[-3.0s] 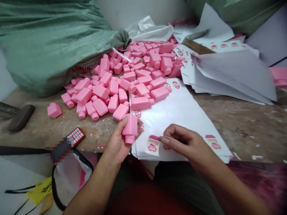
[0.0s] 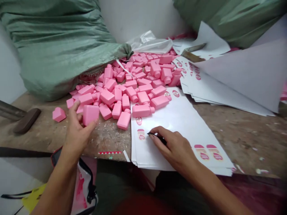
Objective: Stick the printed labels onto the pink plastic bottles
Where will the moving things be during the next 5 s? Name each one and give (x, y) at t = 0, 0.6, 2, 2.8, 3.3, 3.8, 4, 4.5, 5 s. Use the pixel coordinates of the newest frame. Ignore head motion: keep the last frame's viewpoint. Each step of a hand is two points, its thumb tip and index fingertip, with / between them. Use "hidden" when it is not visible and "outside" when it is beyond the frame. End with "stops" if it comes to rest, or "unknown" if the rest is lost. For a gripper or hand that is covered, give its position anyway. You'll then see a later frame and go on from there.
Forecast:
pink plastic bottle: (91, 115) (131, 117) (137, 133) (149, 154) (147, 162) hidden hidden hidden hidden
pink plastic bottle: (124, 119) (124, 119) (124, 119) (124, 119) (124, 119) (124, 119) (124, 119) (119, 117) (144, 140)
printed label sticker: (141, 134) (141, 134) (154, 150) (154, 154) (148, 159) hidden hidden hidden hidden
small black knife: (158, 138) (154, 131) hidden (177, 147) (166, 146) (173, 144) (175, 143) (197, 152) (182, 151)
left hand: (99, 119)/(84, 102) (136, 116)/(135, 110) (143, 130)/(137, 119) (156, 147)/(150, 135) (161, 170)/(147, 142) (79, 172)/(78, 157) (115, 130)/(111, 122) (115, 112)/(110, 109) (153, 132)/(150, 127)
right hand: (152, 135)/(150, 135) (150, 128)/(151, 130) (159, 138)/(169, 145) (157, 142)/(166, 150) (153, 144)/(158, 139) unknown

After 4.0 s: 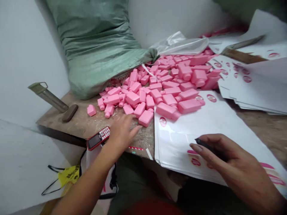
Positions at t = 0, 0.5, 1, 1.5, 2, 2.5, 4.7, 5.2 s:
pink plastic bottle: (146, 118) (142, 117) (168, 144) (172, 145) (171, 143) (170, 142) hidden hidden
small black knife: (211, 149) (242, 165) (219, 162) (218, 162) (216, 160) (213, 160) hidden hidden
left hand: (142, 128)/(137, 121) (143, 111)/(138, 108) (182, 134)/(177, 130) (184, 135)/(178, 132) (181, 133)/(176, 130) (179, 132)/(176, 130) (122, 148)/(121, 140) (145, 111)/(145, 106)
right hand: (192, 144)/(197, 144) (222, 155)/(219, 159) (209, 155)/(209, 158) (207, 155)/(208, 158) (207, 154)/(207, 158) (201, 153)/(209, 159) (208, 151)/(213, 156) (234, 151)/(239, 162)

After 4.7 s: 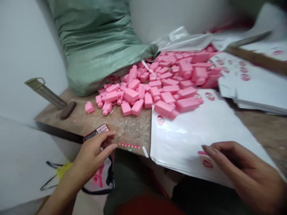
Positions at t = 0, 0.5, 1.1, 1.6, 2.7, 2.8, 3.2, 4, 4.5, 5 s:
pink plastic bottle: (138, 107) (140, 104) (163, 123) (183, 134) (180, 132) (180, 132) (182, 134) (200, 152) (171, 161) hidden
printed label sticker: (206, 160) (206, 160) (206, 160) (206, 160) (206, 160) (204, 157) (228, 162) (210, 154) (174, 160) hidden
small black knife: hidden hidden (242, 164) (233, 163) (228, 160) (225, 160) hidden hidden (233, 152) (263, 160)
left hand: (118, 143)/(118, 135) (144, 107)/(144, 102) (177, 123)/(166, 118) (198, 134)/(188, 128) (187, 127)/(186, 126) (186, 127)/(186, 125) (193, 129)/(190, 127) (218, 148)/(212, 139) (185, 178)/(168, 141) (126, 140)/(126, 130)
right hand: (204, 148)/(209, 153) (231, 148)/(235, 159) (227, 157)/(226, 159) (222, 156)/(220, 158) (217, 154)/(218, 157) (212, 152)/(219, 158) (243, 153)/(253, 166) (224, 143)/(232, 156) (207, 144)/(215, 139) unknown

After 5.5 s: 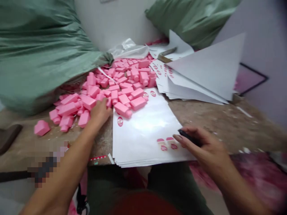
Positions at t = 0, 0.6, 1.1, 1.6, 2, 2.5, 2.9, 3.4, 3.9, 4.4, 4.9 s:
pink plastic bottle: (109, 103) (131, 132) (144, 133) (143, 134) (144, 133) (144, 133) (144, 134) (144, 134) (142, 132) (153, 143) (155, 147)
printed label sticker: (162, 145) (162, 145) (162, 145) (162, 145) (162, 145) (162, 145) (162, 145) (162, 145) (167, 141) (164, 148) (159, 146)
small black knife: (190, 138) (179, 145) (174, 145) (175, 145) (171, 144) (173, 144) (174, 144) (172, 144) hidden hidden hidden
left hand: (110, 108)/(108, 101) (130, 126)/(133, 121) (148, 128)/(146, 124) (146, 128)/(147, 125) (148, 128)/(146, 124) (148, 129)/(146, 124) (148, 129)/(147, 125) (146, 129)/(146, 124) (142, 126)/(144, 123) (141, 124)/(152, 126) (144, 129)/(153, 128)
right hand: (176, 137)/(179, 135) (171, 142)/(169, 144) (167, 141)/(168, 145) (167, 141)/(168, 144) (165, 140)/(165, 143) (166, 141)/(167, 144) (166, 141)/(166, 144) (165, 141)/(166, 143) (170, 138)/(178, 146) (169, 136)/(179, 145) (164, 136)/(172, 144)

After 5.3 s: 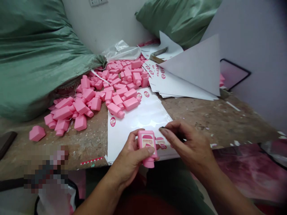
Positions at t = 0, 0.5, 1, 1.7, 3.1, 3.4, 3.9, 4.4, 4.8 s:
pink plastic bottle: (147, 147) (75, 188) hidden hidden hidden hidden hidden hidden hidden
pink plastic bottle: (115, 110) (115, 110) (115, 110) (122, 116) (148, 126) (146, 125) (146, 125) (146, 126) (157, 135)
printed label sticker: (148, 145) (80, 194) hidden hidden hidden hidden hidden hidden hidden
printed label sticker: (161, 143) (161, 143) (161, 143) (161, 143) (161, 143) (161, 143) (161, 143) (170, 136) (167, 143)
small black knife: (173, 133) (171, 135) (170, 137) (183, 131) (175, 141) (175, 142) (172, 141) hidden hidden
left hand: (155, 147)/(147, 133) (87, 201)/(91, 168) (89, 145)/(92, 137) (125, 120)/(115, 107) (150, 122)/(149, 119) (147, 120)/(147, 118) (147, 120)/(148, 116) (149, 120)/(147, 118) (146, 117)/(157, 120)

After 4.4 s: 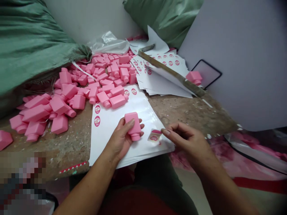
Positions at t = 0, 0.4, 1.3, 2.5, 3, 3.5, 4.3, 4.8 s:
pink plastic bottle: (133, 125) (143, 137) (143, 141) hidden hidden hidden hidden hidden
pink plastic bottle: (118, 102) (118, 102) (118, 102) (118, 102) (123, 97) (118, 111) (133, 129) (140, 127)
printed label sticker: (155, 136) (152, 144) (143, 139) hidden hidden hidden hidden hidden
small black knife: hidden hidden (167, 132) hidden (185, 134) (177, 138) (175, 137) (166, 134)
left hand: (135, 120)/(134, 117) (132, 117)/(143, 119) (150, 138)/(144, 127) (68, 151)/(72, 143) (123, 101)/(121, 95) (114, 103)/(108, 100) (137, 122)/(136, 118) (143, 120)/(145, 118)
right hand: (163, 130)/(170, 137) (157, 131)/(152, 125) (156, 127)/(151, 122) unknown

